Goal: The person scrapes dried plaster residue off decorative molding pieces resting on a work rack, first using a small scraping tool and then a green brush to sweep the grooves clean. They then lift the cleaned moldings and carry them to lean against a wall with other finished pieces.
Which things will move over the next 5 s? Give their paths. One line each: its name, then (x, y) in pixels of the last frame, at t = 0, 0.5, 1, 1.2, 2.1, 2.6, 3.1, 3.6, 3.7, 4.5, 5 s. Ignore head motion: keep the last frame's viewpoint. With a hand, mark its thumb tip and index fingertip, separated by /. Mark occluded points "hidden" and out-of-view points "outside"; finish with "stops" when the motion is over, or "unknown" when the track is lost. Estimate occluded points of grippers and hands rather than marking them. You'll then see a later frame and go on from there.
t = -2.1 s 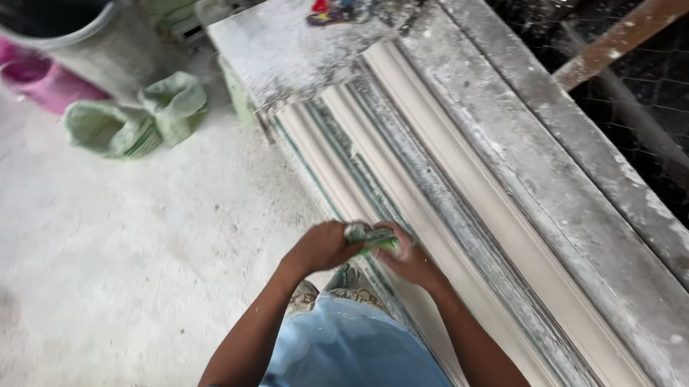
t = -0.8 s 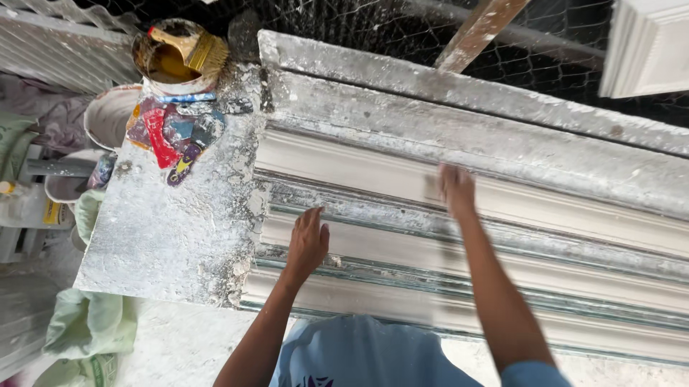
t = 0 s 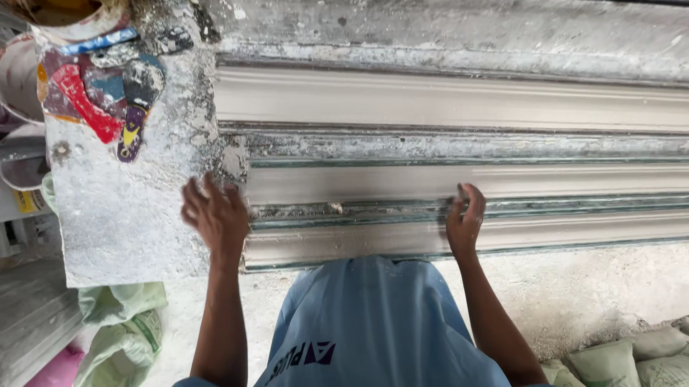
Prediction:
long white plaster molding: (431, 235) (455, 235) (484, 235) (485, 234) (543, 224) (544, 219) (543, 229) (531, 217) (529, 216) (580, 224) (580, 224)
long white plaster molding: (431, 181) (431, 181) (431, 181) (431, 181) (431, 181) (431, 181) (431, 181) (431, 181) (431, 181) (454, 173) (479, 178)
left hand: (230, 186)/(207, 173) (250, 242)/(240, 231) (226, 244)/(226, 234) (242, 237)/(225, 225) (479, 226)/(495, 215) (468, 230)/(485, 222) (454, 240)/(466, 234) (453, 217)/(450, 206) (453, 217)/(451, 205) (271, 184)/(237, 175) (231, 163)/(226, 154)
right hand: (458, 197)/(462, 185) (461, 232)/(488, 221) (494, 233)/(491, 234) (500, 227)/(495, 231) (548, 235)/(526, 230) outside (684, 222)/outside (675, 200)/(685, 202) (675, 198)/(686, 198) (518, 161)/(504, 170) (528, 171)/(522, 171)

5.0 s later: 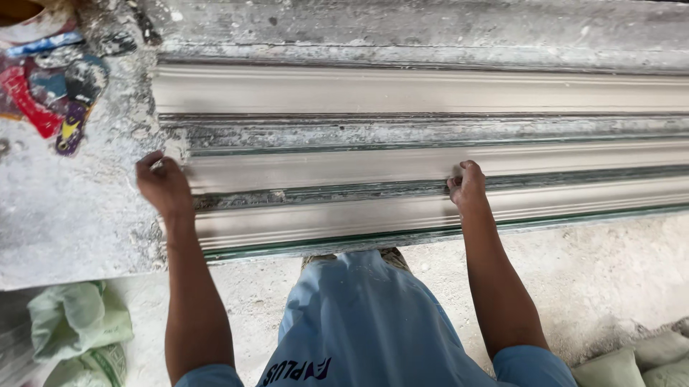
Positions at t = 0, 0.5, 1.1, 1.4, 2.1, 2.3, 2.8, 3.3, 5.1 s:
long white plaster molding: (431, 211) (431, 211) (431, 211) (431, 211) (431, 211) (431, 211) (594, 211) (583, 205) (483, 295)
long white plaster molding: (420, 164) (444, 163) (485, 154) (476, 161) (493, 198) (490, 198) (475, 196) (468, 191) (384, 233)
left hand: (164, 153)/(159, 145) (191, 157)/(156, 150) (444, 157)/(450, 146) (434, 170)/(445, 151) (457, 196)/(459, 190) (450, 220)/(447, 211) (434, 208)/(430, 198) (424, 198)/(414, 189) (381, 292)/(367, 316)
right hand: (464, 155)/(461, 156) (473, 149)/(466, 152) (492, 153)/(476, 157) (651, 141)/(642, 145) outside outside (667, 173)/(686, 179) (648, 176)/(667, 173) (605, 277)/(596, 279)

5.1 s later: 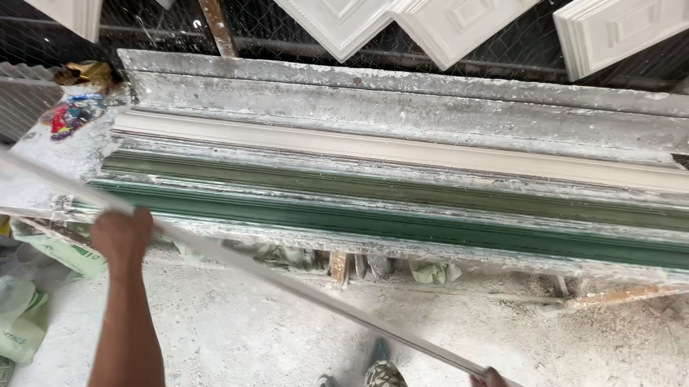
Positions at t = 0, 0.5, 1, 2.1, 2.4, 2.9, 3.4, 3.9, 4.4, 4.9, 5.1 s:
long white plaster molding: (269, 278) (349, 141) (517, 192) (500, 207) (517, 214) (575, 266) outside hidden hidden hidden hidden
long white plaster molding: (271, 275) (356, 142) (534, 198) (514, 212) (531, 218) (585, 272) outside hidden hidden hidden hidden
right hand: (473, 344)/(467, 348) (398, 315)/(392, 312) (430, 341)/(419, 337) (570, 234)/(531, 217) (589, 228)/(552, 204) (638, 274)/(637, 242) outside unknown

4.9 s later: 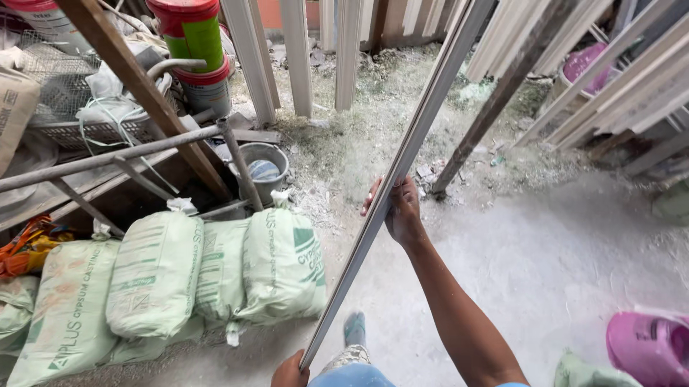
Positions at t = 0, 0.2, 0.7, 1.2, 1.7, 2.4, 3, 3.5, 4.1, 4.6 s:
long white plaster molding: (407, 151) (417, 113) (448, 33) outside outside outside outside outside outside outside
long white plaster molding: (413, 151) (419, 118) (445, 42) outside outside outside outside outside outside outside
left hand: (310, 364)/(308, 341) (329, 326)/(330, 305) (375, 224)/(368, 212) (393, 134)/(386, 124) (380, 50)/(373, 48) outside outside outside outside outside
right hand: (398, 183)/(384, 181) (419, 128)/(408, 130) (460, 26)/(445, 29) outside outside outside outside outside outside outside

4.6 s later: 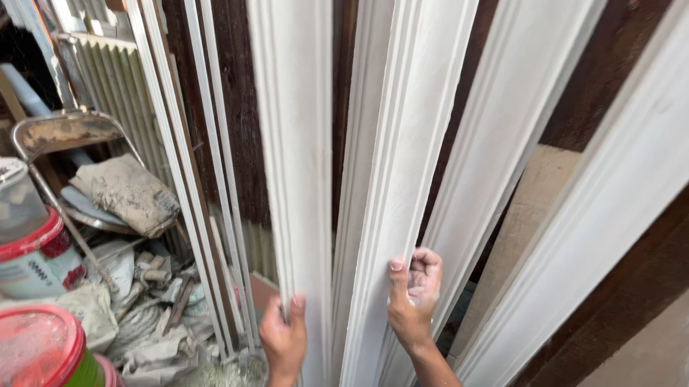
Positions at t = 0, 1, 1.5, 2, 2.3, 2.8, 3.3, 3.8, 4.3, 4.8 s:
long white plaster molding: (301, 183) (302, 149) (312, 127) (330, 120) (335, 116) (338, 114) (339, 120) (337, 143) stops
long white plaster molding: (404, 183) (392, 153) (419, 136) (457, 135) (466, 135) (464, 132) (423, 131) (316, 110) (299, 145) (323, 146)
left hand: (300, 298)/(296, 304) (288, 249)/(304, 239) (300, 257)/(301, 243) (320, 133)/(318, 153) (331, 84)/(335, 103) (325, 116)/(338, 126) (322, 135)/(336, 139) (326, 245)/(319, 225) (294, 206)/(291, 188) (296, 195)/(302, 179)
right hand: (396, 261)/(409, 253) (363, 237)/(383, 226) (379, 238)/(398, 228) (398, 248)/(421, 240) (403, 251)/(425, 244) (404, 248)/(423, 240) (377, 241)/(386, 233) (299, 202)/(319, 176) (322, 193)/(347, 173) (331, 181)/(366, 163)

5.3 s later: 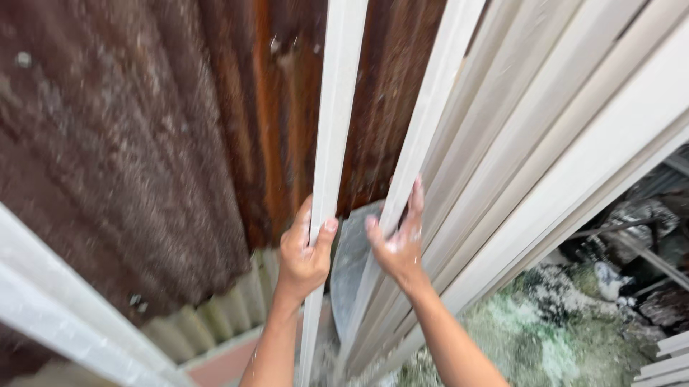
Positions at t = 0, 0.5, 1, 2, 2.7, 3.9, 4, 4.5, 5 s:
long white plaster molding: (407, 172) (541, 60) (537, 63) (487, 59) (395, 185) hidden hidden hidden hidden
long white plaster molding: (329, 161) (377, 35) (391, 37) (402, 54) (361, 158) hidden hidden hidden hidden
left hand: (330, 221)/(317, 194) (370, 139)/(363, 99) (382, 123)/(372, 81) (374, 179)/(377, 149) (368, 165)/(365, 155) outside outside outside outside
right hand: (369, 218)/(420, 177) (436, 254)/(482, 209) (439, 247)/(477, 202) (404, 236)/(440, 190) (356, 219)/(412, 180) outside outside outside outside

